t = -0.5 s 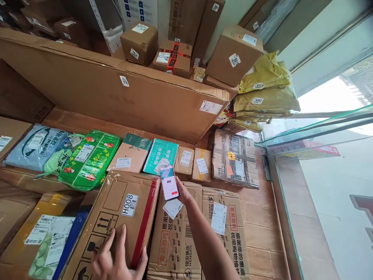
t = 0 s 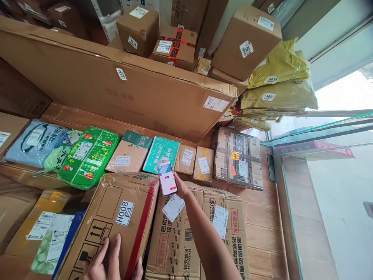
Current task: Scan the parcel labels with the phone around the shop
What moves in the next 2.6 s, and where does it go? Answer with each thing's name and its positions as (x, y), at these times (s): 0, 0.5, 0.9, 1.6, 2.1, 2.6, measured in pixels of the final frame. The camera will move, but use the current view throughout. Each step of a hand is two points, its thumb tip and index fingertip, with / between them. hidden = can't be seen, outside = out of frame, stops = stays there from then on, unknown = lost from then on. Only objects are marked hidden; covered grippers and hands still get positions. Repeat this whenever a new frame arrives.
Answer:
smartphone: (167, 178) (167, 179) (170, 185) (167, 213) (171, 213) (172, 230)
right hand: (173, 170)/(164, 175) (173, 172)/(165, 174) (170, 200)/(171, 180) (167, 232)/(171, 201) (171, 235)/(174, 199) (174, 259)/(174, 216)

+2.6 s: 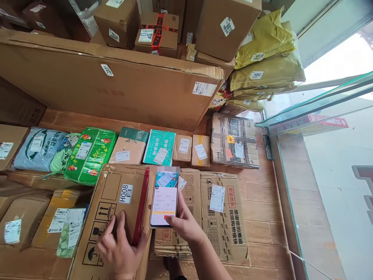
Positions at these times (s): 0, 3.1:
smartphone: (164, 198) (89, 172)
left hand: (141, 225)/(121, 212) (58, 252)/(54, 243)
right hand: (166, 217)/(166, 189) (91, 169)/(93, 167)

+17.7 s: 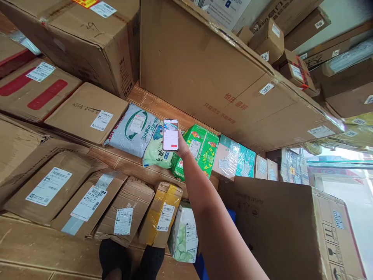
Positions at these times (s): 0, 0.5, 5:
smartphone: (171, 135) (172, 134) (82, 163)
right hand: (179, 128)/(168, 130) (179, 129)/(169, 131) (91, 157)/(91, 156)

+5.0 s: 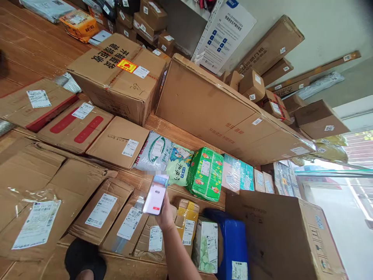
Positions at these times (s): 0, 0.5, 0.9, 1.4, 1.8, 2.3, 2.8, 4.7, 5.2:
smartphone: (156, 194) (153, 155) (154, 155) (154, 157) (145, 178) (115, 228) (118, 218) (59, 240) (98, 155)
right hand: (165, 190)/(156, 187) (161, 153)/(152, 151) (163, 156)/(151, 162) (160, 154)/(153, 152) (142, 197)/(149, 171) (107, 257)/(122, 210) (111, 245)/(128, 203) (65, 240)/(83, 219) (105, 151)/(103, 150)

